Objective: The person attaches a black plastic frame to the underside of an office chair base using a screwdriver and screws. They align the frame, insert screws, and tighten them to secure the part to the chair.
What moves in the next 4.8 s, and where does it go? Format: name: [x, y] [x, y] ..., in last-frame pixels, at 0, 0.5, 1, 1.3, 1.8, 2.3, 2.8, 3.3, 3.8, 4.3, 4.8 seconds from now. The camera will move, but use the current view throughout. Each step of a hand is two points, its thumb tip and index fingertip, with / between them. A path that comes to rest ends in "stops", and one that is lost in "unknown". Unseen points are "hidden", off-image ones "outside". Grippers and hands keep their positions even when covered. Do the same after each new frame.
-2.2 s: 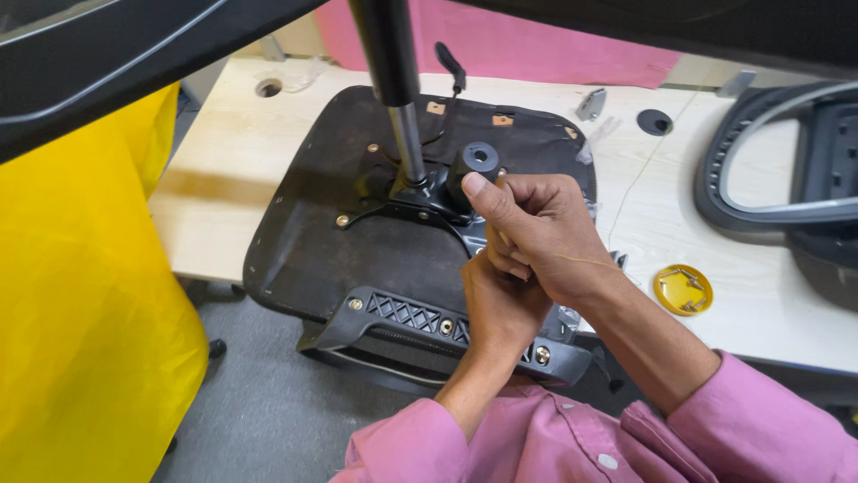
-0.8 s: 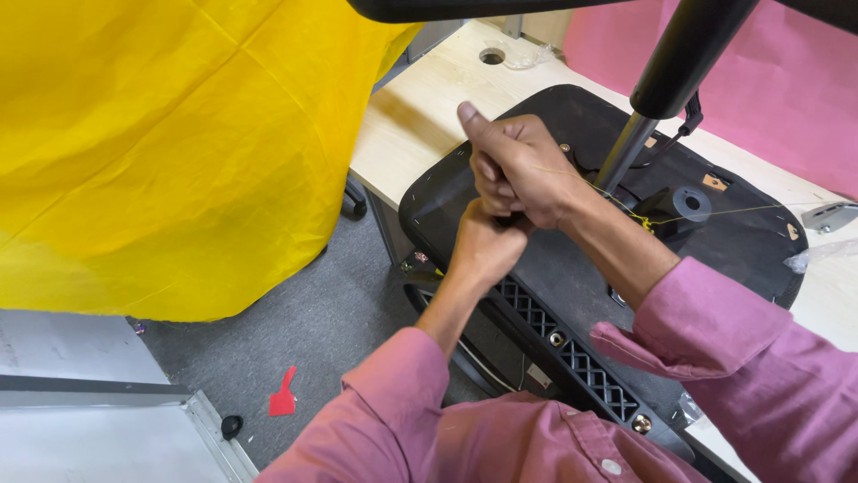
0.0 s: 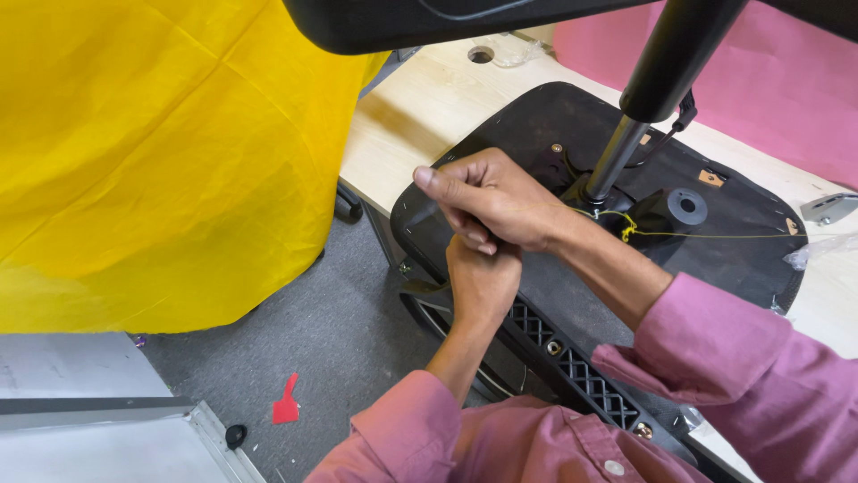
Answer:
dark-handled screwdriver: [488, 231] hidden hidden hidden [524, 226] [507, 247] [492, 247] [485, 254] hidden hidden hidden
left hand: [512, 228]/[505, 242] [528, 231]/[510, 230] [528, 237]/[514, 227] [532, 241]/[519, 229] [511, 269]/[496, 261] [491, 279]/[487, 270] [477, 281]/[468, 278] [464, 286]/[456, 290] [446, 294]/[446, 293] [457, 301]/[452, 303] [458, 307]/[450, 315]
right hand: [421, 177]/[473, 226] [443, 164]/[480, 224] [453, 149]/[468, 217] [462, 146]/[477, 210] [486, 146]/[511, 219] [510, 119]/[527, 202] [485, 121]/[507, 202] [477, 152]/[494, 229] [448, 175]/[471, 245] [433, 185]/[463, 256] [431, 192]/[464, 263]

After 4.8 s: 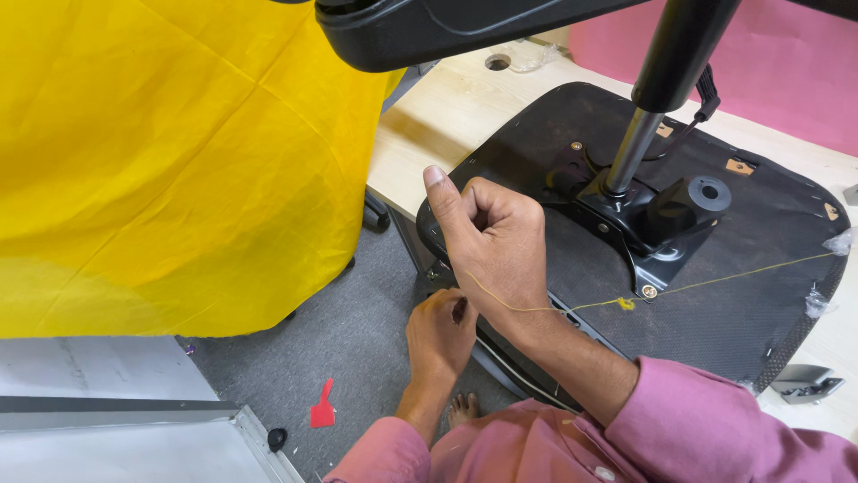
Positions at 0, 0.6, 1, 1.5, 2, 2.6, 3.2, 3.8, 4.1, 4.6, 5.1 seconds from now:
dark-handled screwdriver: hidden hidden hidden hidden [528, 276] [601, 280] hidden hidden hidden hidden [651, 310]
left hand: [476, 297]/[468, 306] [471, 304]/[465, 296] [482, 299]/[474, 307] [482, 304]/[474, 309] [511, 317]/[494, 298] [576, 338]/[573, 324] [574, 343]/[564, 336] [576, 341]/[566, 336] [573, 338]/[561, 337] [577, 344]/[567, 342] [584, 341]/[575, 369]
right hand: [434, 179]/[468, 244] [434, 180]/[471, 247] [433, 184]/[469, 249] [432, 187]/[471, 251] [535, 148]/[548, 227] [604, 145]/[606, 234] [550, 246]/[552, 308] [555, 247]/[570, 315] [550, 246]/[564, 318] [546, 262]/[567, 324] [630, 178]/[651, 256]

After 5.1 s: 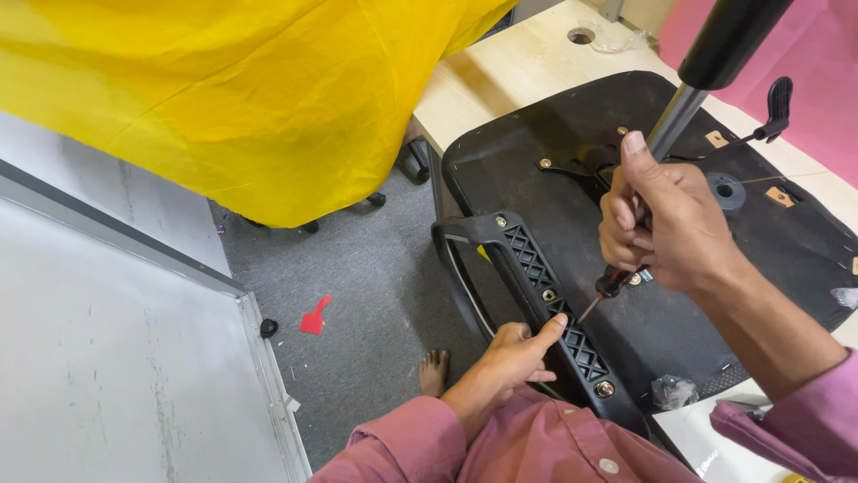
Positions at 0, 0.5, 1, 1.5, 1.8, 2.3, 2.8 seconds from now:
dark-handled screwdriver: [619, 268] [622, 291] [634, 313] [645, 325] [648, 347] [647, 383] [647, 388]
left hand: [561, 315]/[545, 344] [563, 320]/[552, 335] [589, 365]/[569, 337] [589, 379]/[557, 336] [602, 382]/[560, 330] [620, 419]/[612, 392] [617, 413]/[606, 396]
right hand: [643, 135]/[639, 220] [622, 157]/[631, 248] [645, 175]/[652, 267] [659, 191]/[664, 284] [658, 245]/[661, 320] [672, 325]/[657, 355] [642, 424]/[614, 343]

